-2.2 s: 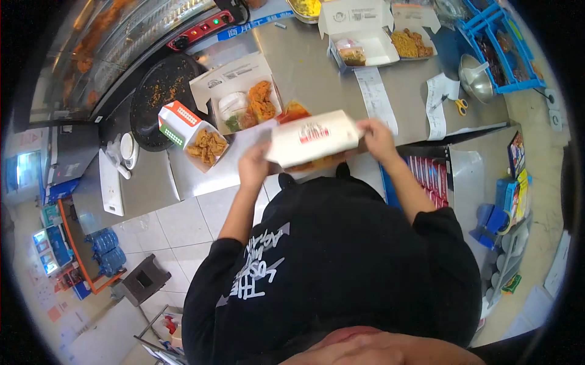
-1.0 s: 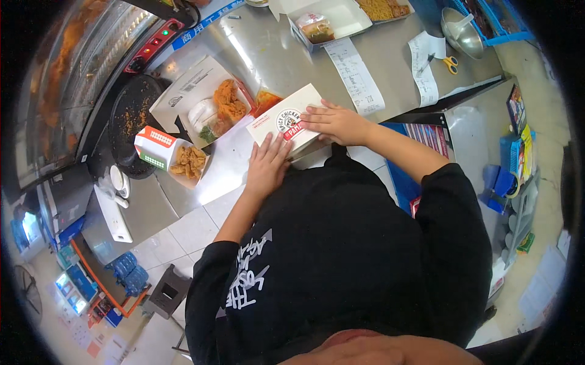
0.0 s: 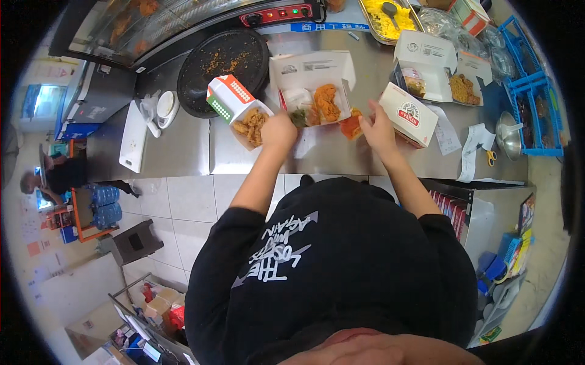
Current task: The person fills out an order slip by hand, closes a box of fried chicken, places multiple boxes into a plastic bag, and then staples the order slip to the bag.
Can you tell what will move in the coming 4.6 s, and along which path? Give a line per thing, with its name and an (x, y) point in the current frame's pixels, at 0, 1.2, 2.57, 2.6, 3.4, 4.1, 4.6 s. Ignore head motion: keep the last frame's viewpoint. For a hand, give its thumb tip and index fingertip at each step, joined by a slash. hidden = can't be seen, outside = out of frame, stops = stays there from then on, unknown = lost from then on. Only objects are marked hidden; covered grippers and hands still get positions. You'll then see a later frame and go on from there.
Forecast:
white and red chicken meal box with rice: (314, 94) (328, 139) (323, 143) stops
small green and orange snack box: (239, 111) (239, 111) (239, 111) (239, 111) (242, 109) (254, 127) (242, 136)
orange sauce packet: (352, 125) (367, 132) hidden hidden hidden hidden hidden
left hand: (287, 122)/(283, 120) (298, 155)/(286, 136) (228, 162)/(225, 149) (220, 159)/(217, 146) (221, 123)/(207, 116) (232, 141)/(234, 134) (242, 151)/(235, 148)
right hand: (363, 119)/(367, 106) (360, 147)/(360, 131) (329, 166)/(313, 128) (326, 164)/(310, 127) (247, 92)/(252, 75) (279, 110)/(267, 107) (260, 153)/(239, 122)

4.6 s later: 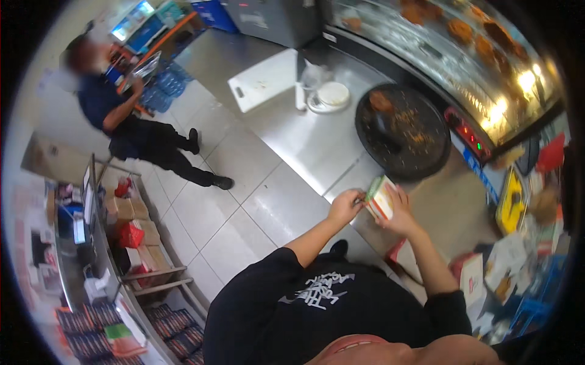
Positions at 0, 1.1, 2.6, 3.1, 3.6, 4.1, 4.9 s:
small green and orange snack box: (381, 198) (378, 197) (425, 244) stops
left hand: (365, 205)/(362, 197) (360, 203)/(357, 189) (467, 229)/(469, 209) outside outside/(384, 361) outside outside
right hand: (379, 223)/(389, 186) (371, 216)/(377, 190) outside outside outside outside outside

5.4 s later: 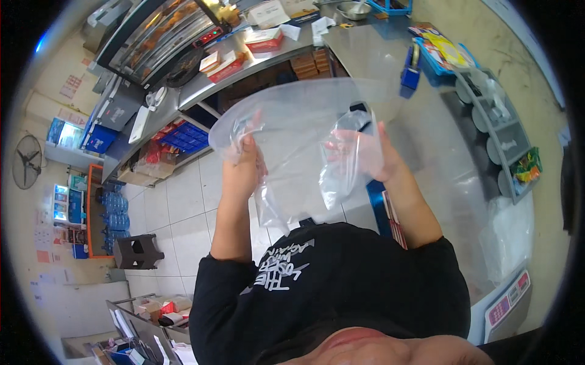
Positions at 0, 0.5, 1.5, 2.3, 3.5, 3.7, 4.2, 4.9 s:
white and red chicken meal box with rice: (227, 67) (227, 67) (227, 67) (227, 67) (214, 81) (197, 92) (192, 63) (201, 60)
small green and orange snack box: (210, 62) (210, 62) (210, 62) (218, 58) (225, 46) stops
clear plastic bag: (300, 151) (198, 145) (144, 77) (184, 74) (183, 71) (184, 62) (191, 41) (203, 40)
left hand: (248, 132)/(256, 119) (186, 152)/(183, 152) (140, 143)/(135, 139) (214, 65)/(211, 69) (185, 88)/(185, 90) (213, 63)/(214, 60) (189, 70)/(197, 66) (203, 62)/(203, 60)
right hand: (385, 119)/(339, 129) (240, 139)/(245, 141) (197, 48)/(188, 43) (221, 56)/(229, 56) (221, 77)/(225, 76) (210, 82)/(211, 84) (199, 46)/(201, 51) (262, 45)/(256, 32)

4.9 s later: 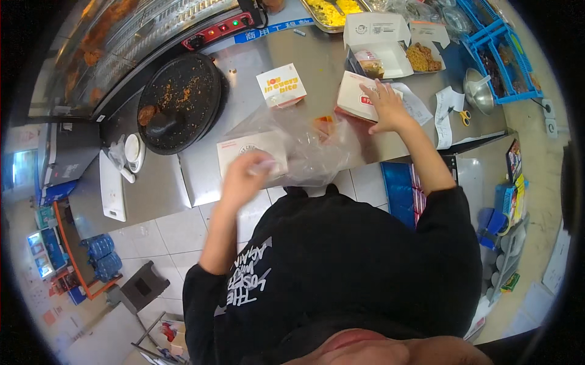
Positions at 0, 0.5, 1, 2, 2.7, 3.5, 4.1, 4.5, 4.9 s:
white and red chicken meal box: (364, 98) (355, 105) (358, 84) (233, 162) (193, 179) (261, 154) (220, 188) (240, 172) (371, 132)
small green and orange snack box: (282, 87) (282, 87) (282, 87) (282, 87) (254, 48) (235, 162) (200, 189) (211, 177) (330, 124)
clear plastic bag: (292, 151) (242, 159) (230, 168) (212, 168) (205, 174) (252, 162) (218, 179) (215, 173) (333, 111)
orange sauce packet: (324, 127) (324, 127) (324, 127) (324, 127) (324, 127) (323, 142) hidden hidden hidden
left hand: (262, 170)/(258, 158) (150, 173)/(155, 154) (156, 172)/(161, 151) (146, 181)/(150, 168) (161, 195)/(159, 182) (159, 199)/(160, 177) (163, 197)/(162, 188) (134, 177)/(139, 168) (211, 114)/(218, 100)
right hand: (367, 123)/(359, 84) (357, 124)/(350, 83) (358, 99)/(347, 52) (282, 169)/(273, 148) (270, 59)/(266, 58) (330, 127)/(333, 121) (201, 178)/(202, 176) (328, 114)/(329, 97) (384, 88)/(393, 78)

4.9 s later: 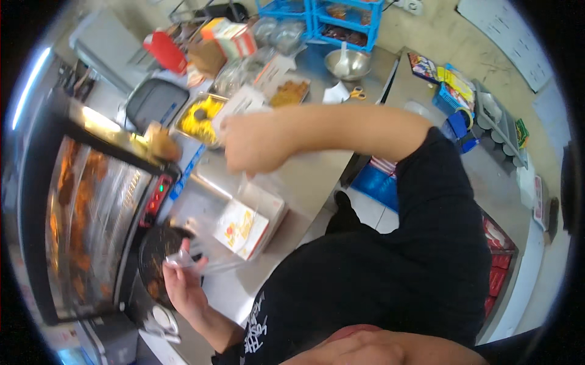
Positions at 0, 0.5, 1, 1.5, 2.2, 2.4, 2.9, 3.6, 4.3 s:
white and red chicken meal box: (265, 212) (279, 191) (291, 187) (410, 124) (463, 114) (465, 115) (473, 115) (456, 104) (460, 103)
white and red chicken meal box with rice: hidden hidden hidden (425, 134) (474, 120) (474, 121) hidden hidden hidden
small green and orange snack box: (240, 229) (257, 205) (267, 176) (399, 104) (459, 102) (460, 104) (462, 104) (465, 100) (458, 101)
clear plastic bag: (238, 219) (259, 188) (272, 178) (398, 109) (458, 103) (459, 105) (460, 104) (448, 121) (469, 109)
small clear packet of disposable gloves: (489, 105) (489, 105) (489, 105) (493, 99) (489, 96) (497, 90) (542, 99) hidden hidden
left hand: (178, 271)/(178, 260) (237, 194)/(216, 197) (216, 144)/(204, 143) (381, 52)/(372, 44) (458, 77)/(446, 61) (456, 83)/(446, 65) (447, 82)/(438, 68) (452, 108)/(448, 95) (455, 101)/(449, 86)
right hand: (252, 174)/(253, 161) (319, 135)/(301, 125) (452, 122)/(454, 124) (494, 103)/(497, 101) (492, 100)/(492, 101) (500, 98)/(499, 98) (519, 78)/(516, 73) (443, 160)/(443, 160) (464, 128)/(451, 110)

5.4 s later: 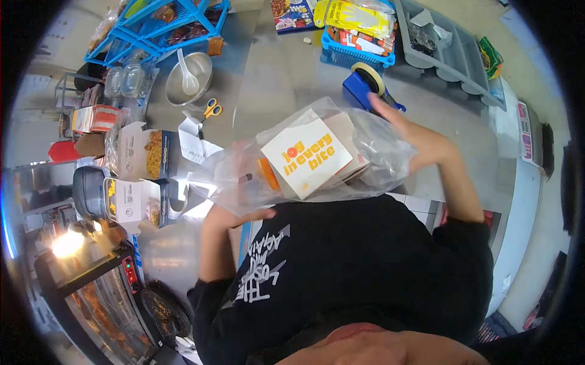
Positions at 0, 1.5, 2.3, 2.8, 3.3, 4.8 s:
white and red chicken meal box: (343, 144) (337, 155) (324, 146) (327, 124) (319, 129) (294, 142)
small green and orange snack box: (306, 154) (314, 135) (305, 92) (298, 134) (291, 143) (311, 128)
clear plastic bag: (311, 160) (318, 149) (313, 130) (311, 137) (304, 143) (312, 157)
left hand: (268, 210)/(244, 150) (306, 141)/(307, 132) (298, 106)/(275, 112) (278, 131)/(273, 138) (285, 146)/(276, 152) (333, 168)/(328, 154)
right hand: (398, 179)/(374, 102) (287, 120)/(282, 123) (325, 97)/(320, 89) (470, 66)/(470, 66) (469, 53)/(473, 52) (340, 170)/(314, 130)

